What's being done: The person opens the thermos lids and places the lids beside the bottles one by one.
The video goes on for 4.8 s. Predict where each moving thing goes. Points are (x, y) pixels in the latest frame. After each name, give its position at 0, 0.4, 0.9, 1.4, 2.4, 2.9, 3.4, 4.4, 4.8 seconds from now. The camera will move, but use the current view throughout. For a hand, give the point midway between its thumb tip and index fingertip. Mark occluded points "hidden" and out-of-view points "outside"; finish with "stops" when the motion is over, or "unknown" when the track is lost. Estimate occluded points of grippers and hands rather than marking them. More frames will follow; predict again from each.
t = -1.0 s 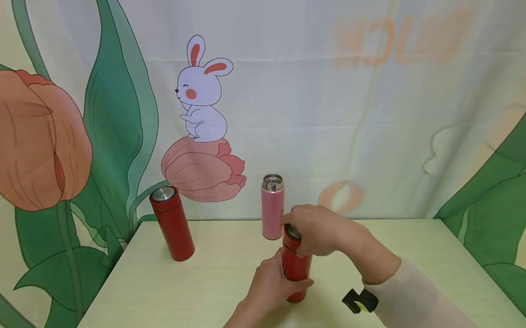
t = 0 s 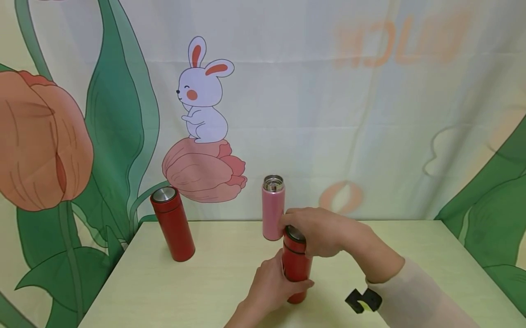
right hand: (285, 235) (285, 233) (274, 232) (277, 228) (285, 233) stops

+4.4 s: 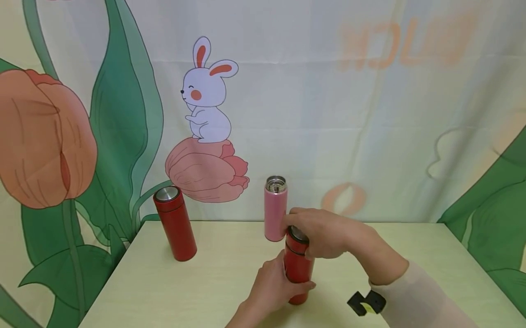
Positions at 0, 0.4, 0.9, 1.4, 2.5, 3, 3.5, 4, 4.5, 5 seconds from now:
red thermos lid: (298, 239) (299, 237) (301, 233) (308, 224) (330, 231) (330, 241) (330, 251) (331, 256) (332, 260) (330, 264)
right hand: (287, 234) (286, 233) (285, 230) (287, 221) (311, 219) (312, 231) (312, 238) (312, 243) (310, 249) (308, 254)

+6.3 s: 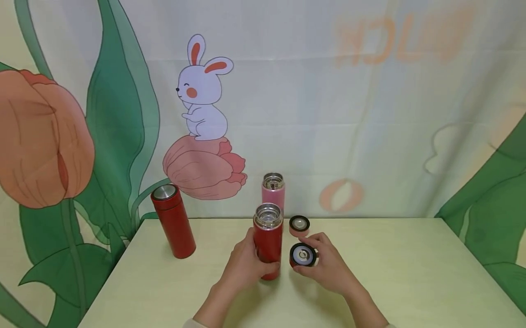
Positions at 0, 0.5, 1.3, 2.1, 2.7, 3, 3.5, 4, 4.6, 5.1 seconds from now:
red thermos bottle: (268, 243) (250, 230) (233, 220) (222, 211) (220, 206) (220, 204) (215, 201) stops
red thermos lid: (303, 256) (282, 253) (263, 244) (249, 236) (243, 233) (242, 232) stops
left hand: (266, 238) (247, 227) (233, 220) (223, 213) (219, 210) (219, 209) (216, 206) unknown
right hand: (286, 242) (270, 240) (253, 235) (242, 228) (238, 225) (237, 223) (237, 222) (236, 221) (234, 221) (235, 230)

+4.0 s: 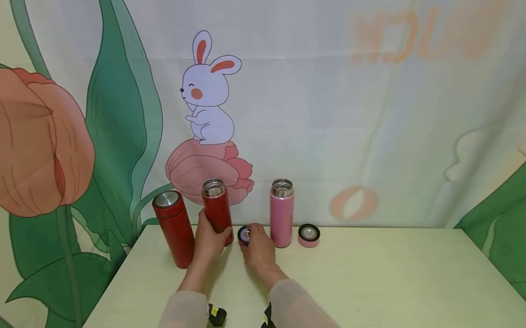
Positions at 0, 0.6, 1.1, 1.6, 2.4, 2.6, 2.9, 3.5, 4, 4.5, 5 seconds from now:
red thermos bottle: (175, 230) (175, 230) (175, 230) (175, 230) (175, 230) (175, 230) (175, 230) (177, 231) (178, 233) (194, 240) (215, 243)
right hand: (241, 228) (239, 228) (241, 238) (236, 245) (201, 245) (197, 242) (193, 239) (194, 240) (197, 239) (206, 239) (222, 240)

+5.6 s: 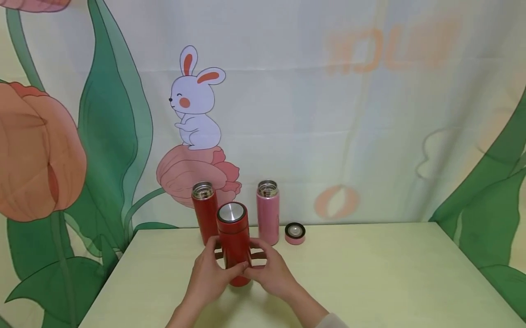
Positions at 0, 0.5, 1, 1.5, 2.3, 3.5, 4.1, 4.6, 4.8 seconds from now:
red thermos bottle: (235, 245) (259, 250) (277, 257) (282, 261) (287, 267) stops
left hand: (234, 239) (256, 243) (272, 249) (277, 251) (281, 259) (287, 259) stops
right hand: (239, 243) (260, 248) (272, 254) (277, 257) (278, 264) (277, 270) (282, 269) (285, 241) (278, 235)

